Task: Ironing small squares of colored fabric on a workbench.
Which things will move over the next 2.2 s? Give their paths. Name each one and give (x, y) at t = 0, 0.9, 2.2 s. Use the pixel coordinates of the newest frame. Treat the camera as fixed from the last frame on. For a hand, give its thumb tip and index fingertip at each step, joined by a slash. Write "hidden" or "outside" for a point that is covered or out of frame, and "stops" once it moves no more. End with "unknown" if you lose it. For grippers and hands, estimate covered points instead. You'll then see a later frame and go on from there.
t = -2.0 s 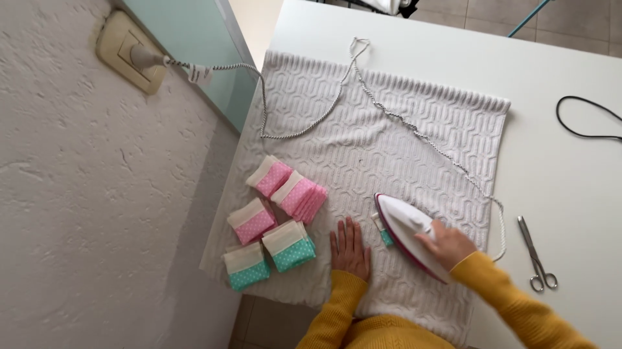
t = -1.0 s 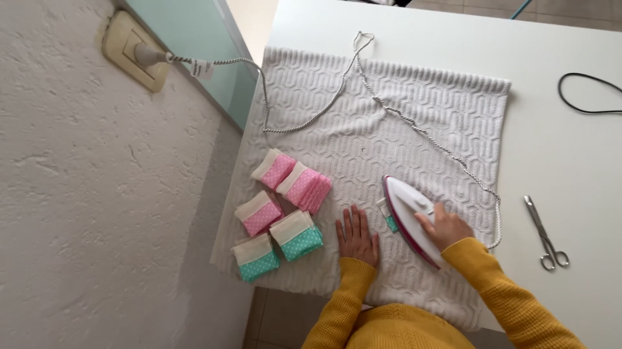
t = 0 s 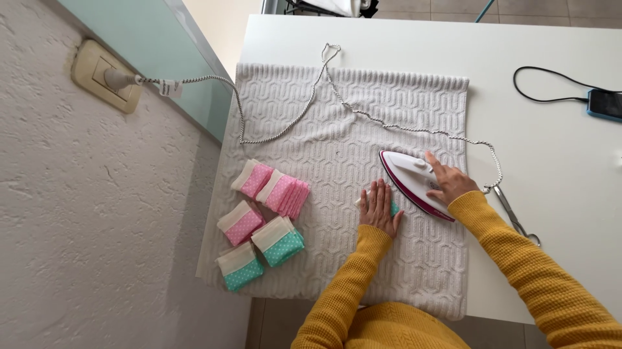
left hand: (404, 212)/(386, 185) (388, 197)/(380, 194) (376, 230)/(374, 214)
right hand: (425, 198)/(428, 153) (442, 268)/(441, 256) (368, 228)/(370, 195)

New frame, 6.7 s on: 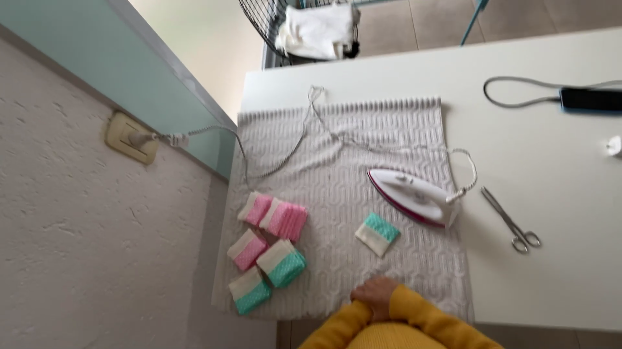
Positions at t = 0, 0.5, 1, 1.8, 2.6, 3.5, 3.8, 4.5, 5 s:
white and magenta iron: (413, 196) (413, 196) (413, 196) (411, 203) (390, 226) (386, 220) (386, 222) (413, 249) (386, 248)
right hand: (366, 320)/(354, 300) (368, 327)/(353, 303) (367, 326)/(351, 303) (400, 197)/(419, 198) (384, 225)/(402, 216) (380, 220)/(398, 212) (379, 220)/(397, 214) (409, 252)/(426, 243) (382, 252)/(398, 240)

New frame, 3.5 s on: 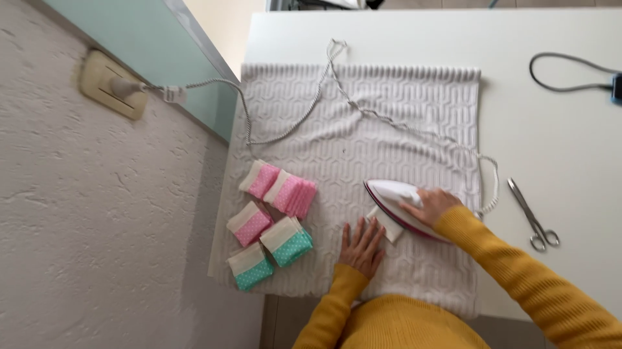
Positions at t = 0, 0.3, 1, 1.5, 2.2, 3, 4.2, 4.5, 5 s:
white and magenta iron: (408, 207) (406, 208) (432, 239) (405, 237) (402, 234) (397, 229) (404, 217) (415, 217) (404, 206)
left hand: (383, 253)/(382, 228) (382, 252)/(380, 227) (374, 245)/(366, 221) (359, 237)/(349, 218) (359, 237)/(348, 215) (359, 236)/(348, 214) (368, 239)/(363, 215) (379, 242)/(379, 219) (383, 242)/(382, 219)
right hand: (403, 207)/(421, 199) (400, 205)/(418, 200) (429, 243)/(445, 234) (401, 241)/(418, 229) (396, 232)/(416, 224) (391, 226)/(410, 221) (401, 214)/(418, 204) (410, 215)/(430, 209) (397, 206)/(417, 197)

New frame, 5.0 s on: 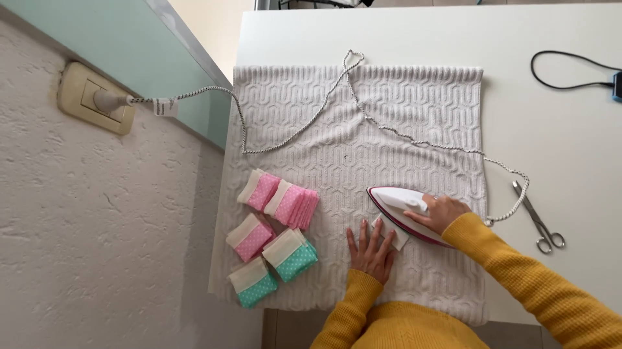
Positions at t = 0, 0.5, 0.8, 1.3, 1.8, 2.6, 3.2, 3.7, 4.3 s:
white and magenta iron: (413, 212) (412, 211) (403, 204) (433, 231) (412, 213) (414, 238) (418, 253) (410, 237) (466, 232)
left hand: (394, 251)/(392, 228) (396, 250)/(393, 228) (396, 251)/(394, 230) (395, 251)/(393, 228) (396, 250)/(394, 229) (365, 242)/(357, 227) (354, 208)/(355, 199) (347, 205)/(350, 200) (390, 217)/(380, 211)
right hand: (407, 213)/(426, 202) (406, 211)/(424, 196) (399, 203)/(422, 194) (432, 231)/(450, 220) (408, 213)/(428, 199) (407, 244)/(428, 236) (409, 260)/(430, 254) (402, 240)/(422, 239) (464, 234)/(482, 227)

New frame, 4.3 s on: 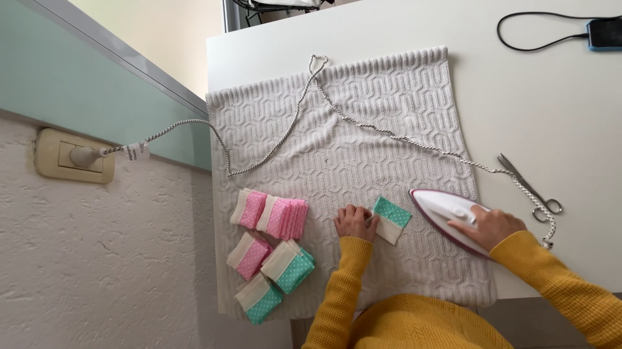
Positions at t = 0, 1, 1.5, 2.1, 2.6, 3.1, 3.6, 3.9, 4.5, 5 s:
white and magenta iron: (455, 220) (387, 219) (374, 221) (379, 224) (378, 228) (374, 225) (376, 223) (391, 224) (386, 220) (410, 212)
left hand: (377, 218)/(367, 215) (359, 251)/(356, 244) (361, 251)/(339, 232) (360, 252)/(336, 233) (359, 251)/(335, 232) (360, 252)/(336, 233) (361, 251)/(336, 233) (360, 252)/(336, 233) (359, 250)/(335, 232) (368, 216)/(353, 204)
right hand: (452, 223)/(471, 211) (382, 218)/(400, 208) (369, 222)/(387, 216) (376, 225)/(392, 215) (374, 229)/(390, 220) (371, 227)/(392, 219) (371, 223)/(392, 217) (394, 227)/(398, 214) (381, 218)/(399, 209) (406, 208)/(422, 204)

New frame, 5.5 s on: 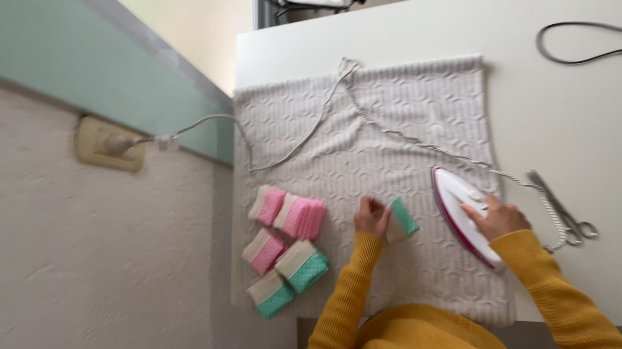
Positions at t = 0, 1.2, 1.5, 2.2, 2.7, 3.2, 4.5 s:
white and magenta iron: (466, 213) (467, 223) (468, 230) (422, 248) (423, 259) (428, 246) (417, 249)
teal dotted and cream fabric square: (399, 220) (372, 179) stops
teal dotted and cream fabric square: (302, 266) (357, 248) (421, 240) (408, 236) (399, 233) stops
left hand: (389, 208)/(377, 205) (362, 261)/(366, 253) (404, 259)/(414, 250) (373, 257)/(380, 244) (381, 254)/(377, 230) (397, 250)/(393, 231) (376, 246)/(381, 237)
right hand: (464, 207)/(487, 203) (461, 216)/(485, 211) (466, 227)/(486, 224) (419, 247)/(439, 240) (423, 260)/(440, 253) (427, 243)/(448, 244) (415, 249)/(435, 247)

